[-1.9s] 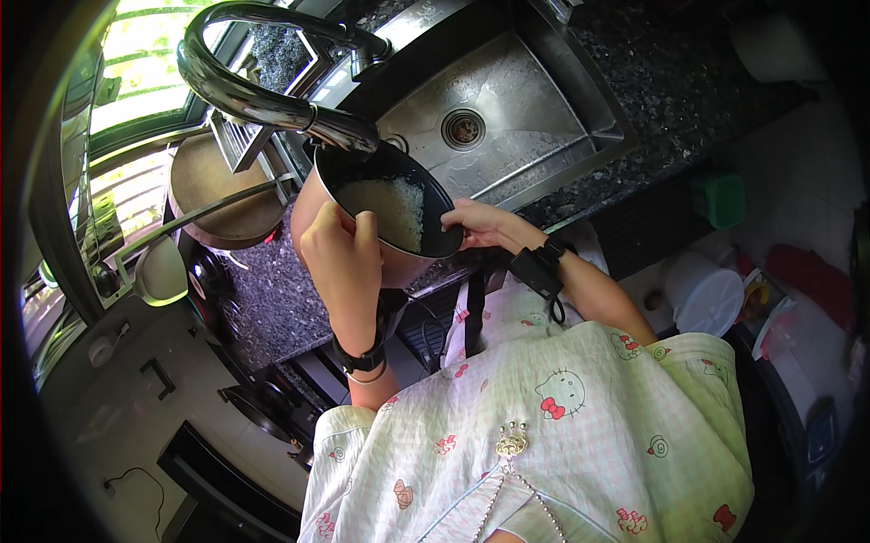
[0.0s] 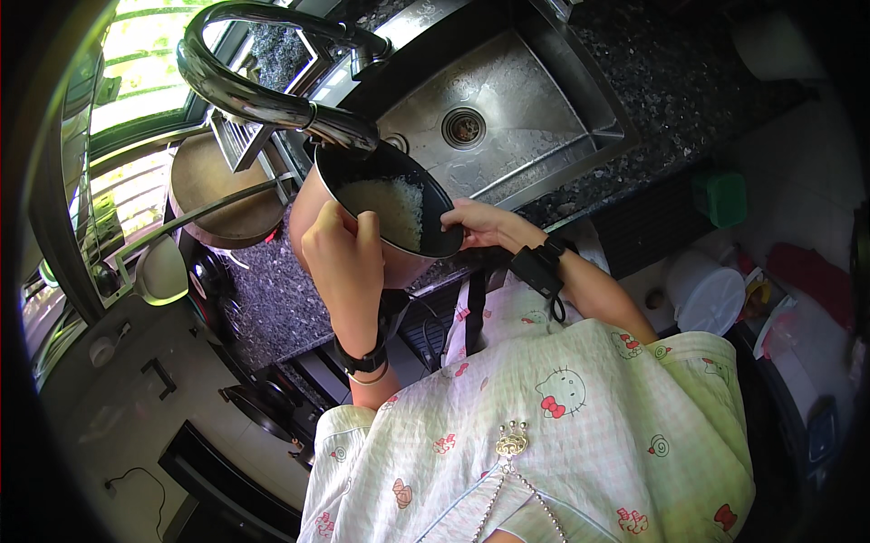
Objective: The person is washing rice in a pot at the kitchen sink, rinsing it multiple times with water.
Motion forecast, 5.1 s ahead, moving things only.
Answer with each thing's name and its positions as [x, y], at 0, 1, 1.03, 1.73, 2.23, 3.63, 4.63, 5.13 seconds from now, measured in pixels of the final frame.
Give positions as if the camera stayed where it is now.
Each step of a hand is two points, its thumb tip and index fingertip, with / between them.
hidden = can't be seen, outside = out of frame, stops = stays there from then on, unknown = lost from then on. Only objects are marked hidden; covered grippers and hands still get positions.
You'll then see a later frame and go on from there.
dark inner pot with rice: [385, 208] [385, 210] [385, 210] [443, 133] [477, 115] [497, 74] [511, 84] [505, 77]
left hand: [362, 215]/[355, 229] [364, 216]/[355, 232] [364, 217]/[355, 232] [408, 184]/[407, 185] [459, 173]/[463, 166] outside [492, 129]/[494, 125] [480, 104]/[465, 114]
right hand: [441, 226]/[440, 224] [441, 228]/[441, 228] [441, 228]/[441, 228] [503, 141]/[503, 136] [543, 117]/[549, 110] [487, 0]/[506, 1] outside outside

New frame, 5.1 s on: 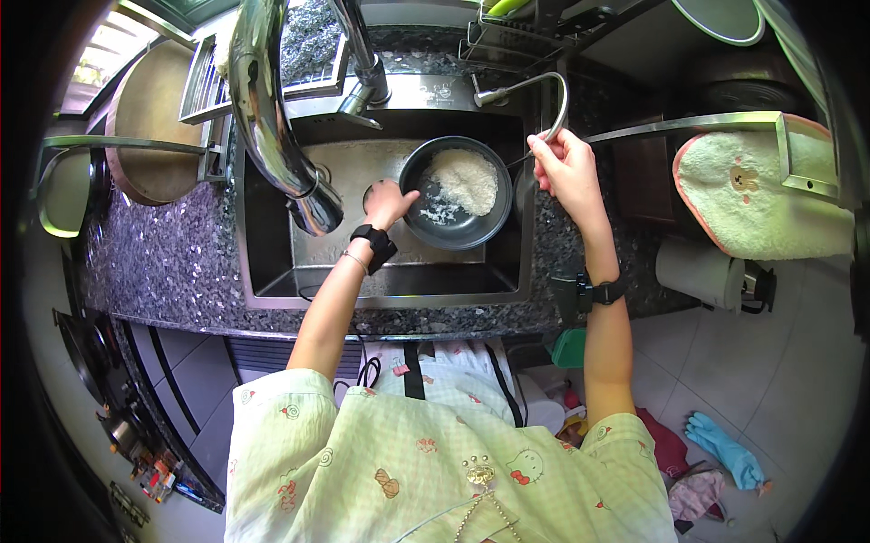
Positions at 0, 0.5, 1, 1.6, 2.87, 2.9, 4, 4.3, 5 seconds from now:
dark inner pot with rice: [455, 193] [460, 193] [460, 193] [449, 195] [450, 187] [451, 187] [473, 193] [473, 193] [413, 203]
thin gooseneck water tap: [560, 79] [574, 80] [579, 82] [578, 81] [578, 81] [578, 81] [578, 80] [565, 85] [562, 86]
left hand: [415, 192]/[395, 191] [462, 109]/[457, 105] [398, 185]/[383, 165] [411, 223]/[415, 209] [402, 199]/[395, 183] [402, 199]/[395, 183] [493, 106]/[472, 92] [478, 109]/[494, 96] [371, 232]/[378, 224]
right hand: [532, 136]/[532, 144] [565, 127]/[555, 148] [584, 145]/[571, 157] [572, 240]/[558, 243] [528, 263]/[520, 267] [526, 263]/[518, 267] [571, 128]/[576, 124] [549, 134]/[552, 137] [542, 139]/[546, 143]

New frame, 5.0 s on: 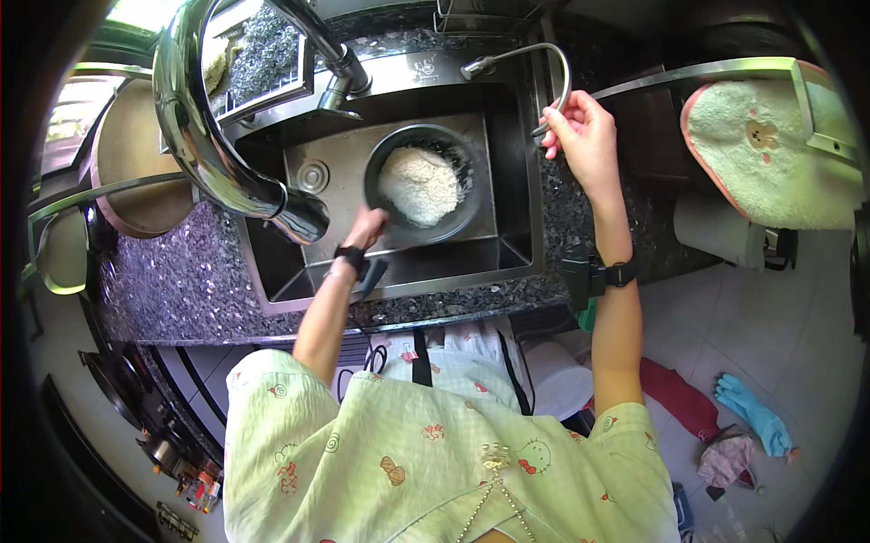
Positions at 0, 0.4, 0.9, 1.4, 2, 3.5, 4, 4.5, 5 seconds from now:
dark inner pot with rice: [423, 185] [439, 181] [444, 178] [462, 164] stops
left hand: [385, 217]/[391, 208] [402, 215]/[405, 209] [404, 214]/[405, 213] [418, 168]/[400, 160] [485, 76]/[477, 78] [361, 270]/[357, 261] [351, 279]/[347, 269] [401, 279]/[393, 269] [473, 280]/[465, 268]

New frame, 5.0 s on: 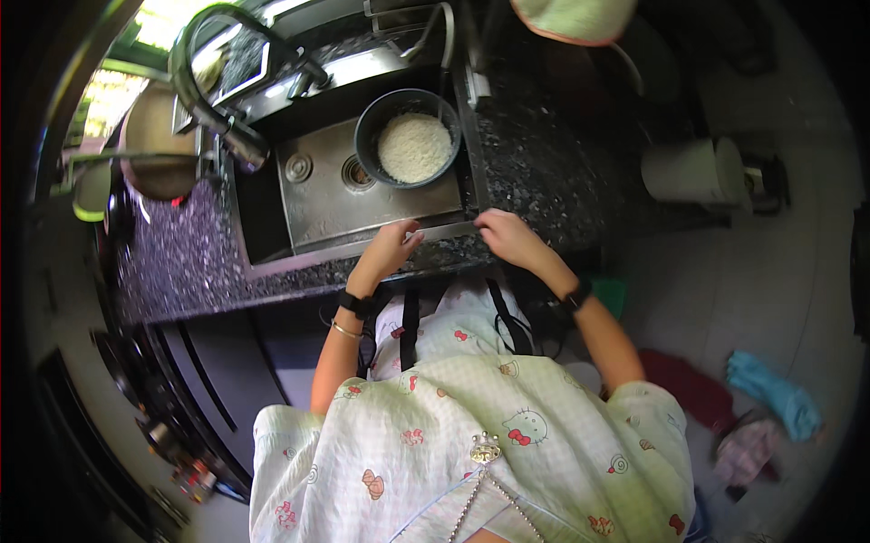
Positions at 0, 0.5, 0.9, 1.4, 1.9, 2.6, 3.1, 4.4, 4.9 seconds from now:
chrome pull-out faucet spray head: [245, 144] [245, 144] [245, 144] [245, 144] [245, 144] [251, 142] [259, 167] [281, 181] [288, 189]
left hand: [421, 236]/[416, 228] [369, 310]/[366, 301] [333, 312]/[330, 303] [309, 291]/[307, 280] [287, 111]/[286, 89] [275, 156]/[280, 105] [276, 183]/[278, 163] [296, 193]/[297, 174] [302, 202]/[302, 186]
right hand: [486, 228]/[480, 224] [479, 203]/[480, 193] [493, 215]/[496, 216] [385, 195]/[379, 204] [352, 162]/[338, 171] [353, 185]/[344, 193] [289, 176]/[282, 185] [327, 154]/[321, 164] [313, 156]/[328, 122]

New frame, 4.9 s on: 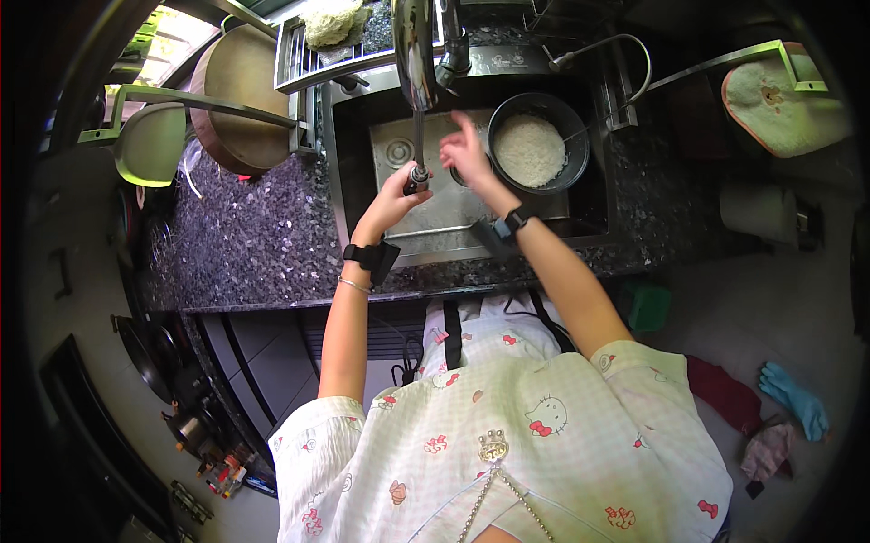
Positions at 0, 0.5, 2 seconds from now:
chrome pull-out faucet spray head: [417, 181] [420, 187] [403, 122]
left hand: [430, 196]/[430, 178] [436, 201]/[437, 184] [402, 155]/[382, 134]
right hand: [439, 147]/[453, 113] [434, 166]/[407, 170] [563, 223]/[570, 224]

